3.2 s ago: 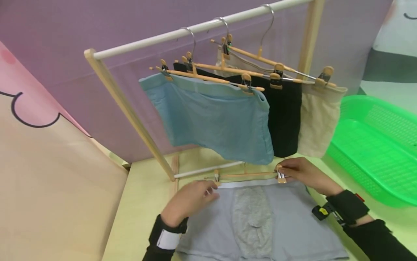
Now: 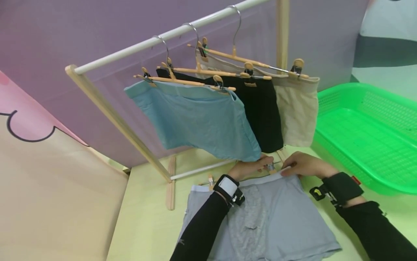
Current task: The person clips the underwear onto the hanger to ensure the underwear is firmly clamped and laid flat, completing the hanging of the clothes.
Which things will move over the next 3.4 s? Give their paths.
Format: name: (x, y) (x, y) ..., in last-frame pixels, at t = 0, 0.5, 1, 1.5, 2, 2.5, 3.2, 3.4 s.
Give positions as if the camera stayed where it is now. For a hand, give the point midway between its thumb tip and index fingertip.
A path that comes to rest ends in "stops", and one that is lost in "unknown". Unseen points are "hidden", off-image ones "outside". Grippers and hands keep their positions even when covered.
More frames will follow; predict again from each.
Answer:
left hand: (273, 162) (272, 156) (271, 155) (272, 157) (274, 158) (256, 158) (217, 177) (211, 182)
right hand: (281, 174) (280, 170) (279, 169) (278, 168) (278, 163) stops

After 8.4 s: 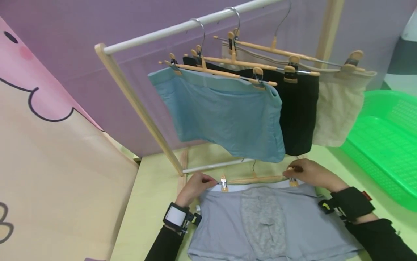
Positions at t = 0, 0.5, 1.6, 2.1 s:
gray boxer briefs: (264, 221) (261, 226) (251, 229) (251, 230)
wooden clip hanger: (256, 180) (250, 186) (239, 194) (235, 194)
left hand: (218, 183) (212, 186) (176, 160) (178, 156)
right hand: (287, 175) (280, 183) (265, 196) (262, 194)

